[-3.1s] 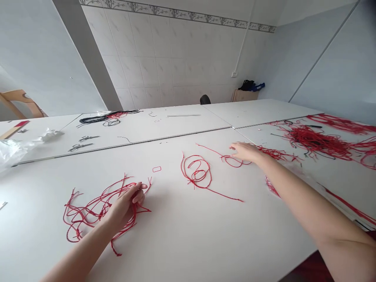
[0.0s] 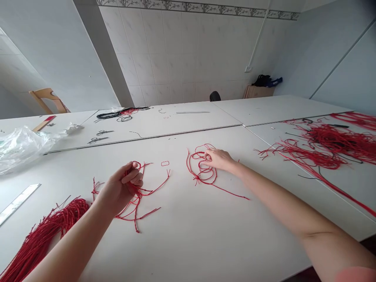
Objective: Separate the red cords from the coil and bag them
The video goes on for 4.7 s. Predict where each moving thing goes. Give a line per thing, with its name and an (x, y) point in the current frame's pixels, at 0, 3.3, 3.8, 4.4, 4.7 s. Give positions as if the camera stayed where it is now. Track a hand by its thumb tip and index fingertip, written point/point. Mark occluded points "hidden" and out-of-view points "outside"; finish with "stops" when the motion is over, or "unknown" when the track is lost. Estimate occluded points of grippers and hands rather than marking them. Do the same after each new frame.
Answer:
bunch of knotted red cords: (132, 196) (147, 175) (178, 162) (211, 157) (208, 149)
knotted red cord loop: hidden (281, 126) (272, 128) (226, 146) hidden
left hand: (136, 166)/(133, 169) (132, 139)/(128, 144) (191, 120)/(189, 127) (233, 146)/(225, 145) (222, 118)/(212, 123)
right hand: (204, 163)/(206, 162) (320, 46)/(303, 61) (282, 39)/(275, 61) (220, 97)/(218, 110) (233, 128)/(233, 122)

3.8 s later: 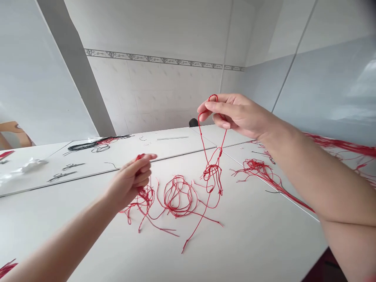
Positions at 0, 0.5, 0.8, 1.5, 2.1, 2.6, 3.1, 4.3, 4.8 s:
bunch of knotted red cords: (141, 197) (178, 187) (173, 180) (128, 181) (127, 182) (124, 170) (123, 169) (89, 214) (118, 219)
knotted red cord loop: (213, 161) (185, 177) hidden hidden hidden hidden hidden hidden hidden
left hand: (153, 156)/(155, 160) (195, 175)/(191, 174) (183, 151)/(178, 155) (111, 136)/(107, 144) (129, 140)/(125, 147) (124, 126)/(121, 132) (115, 116)/(114, 122) (91, 166)/(87, 172) (133, 182)/(136, 184)
right hand: (202, 104)/(203, 114) (170, 139)/(172, 147) (193, 158)/(195, 153) (205, 174)/(203, 180) (268, 121)/(267, 124) unknown

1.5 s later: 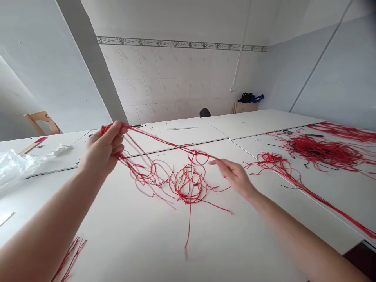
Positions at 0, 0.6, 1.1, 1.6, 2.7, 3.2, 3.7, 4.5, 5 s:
bunch of knotted red cords: (141, 166) (140, 167) (137, 155) (136, 155) (108, 193) (133, 199) (152, 194) (145, 197) (146, 202)
left hand: (124, 123)/(120, 130) (140, 128)/(137, 133) (135, 112)/(132, 118) (126, 102)/(126, 108) (107, 151)/(104, 157) (145, 168)/(148, 170) (174, 177)/(169, 181) (156, 178)/(155, 186) (149, 177)/(146, 186)
right hand: (216, 163)/(213, 170) (292, 107)/(290, 111) unknown

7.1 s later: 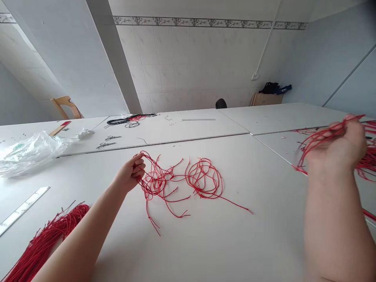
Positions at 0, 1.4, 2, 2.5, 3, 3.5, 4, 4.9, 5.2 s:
bunch of knotted red cords: (155, 180) (136, 167) (169, 183) (170, 182) (171, 183) (158, 172) (170, 181) (155, 171) (165, 175)
gathered bunch of red cord loops: hidden (201, 146) (192, 178) (192, 174) (192, 175) (227, 152) (188, 177) (235, 152) (191, 174)
left hand: (145, 154)/(140, 158) (129, 129)/(135, 118) (167, 150)/(176, 147) (173, 153)/(180, 147) (174, 153)/(182, 151) (150, 141)/(160, 135) (168, 149)/(178, 144) (143, 140)/(153, 133) (162, 145)/(175, 141)
right hand: (333, 119)/(340, 128) (203, 85)/(193, 87) (180, 146)/(179, 155) (182, 144)/(180, 150) (176, 153)/(179, 158) (235, 113)/(231, 120) (168, 156)/(169, 159) (260, 111)/(257, 114) (179, 142)/(177, 151)

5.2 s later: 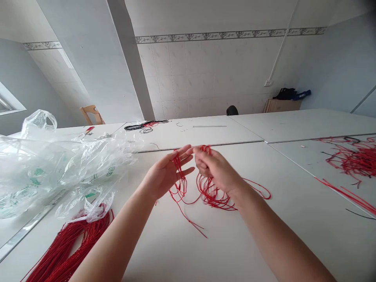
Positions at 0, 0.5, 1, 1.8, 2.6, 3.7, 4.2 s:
bunch of knotted red cords: (180, 179) (185, 186) (177, 176) (161, 171) (154, 176) (126, 172) (157, 175)
gathered bunch of red cord loops: (206, 179) (202, 180) (239, 158) (245, 161) (200, 160) (232, 140) (180, 157)
left hand: (178, 150)/(190, 146) (183, 153)/(194, 149) (161, 143)/(174, 139) (114, 135)/(116, 127) (145, 143)/(163, 142) (107, 137)/(114, 129) (155, 144)/(168, 149)
right hand: (195, 148)/(192, 156) (183, 161)/(188, 168) (263, 120)/(257, 129) (271, 118)/(275, 126) (189, 109)/(190, 128) (234, 108)/(232, 110) (163, 134)/(172, 144)

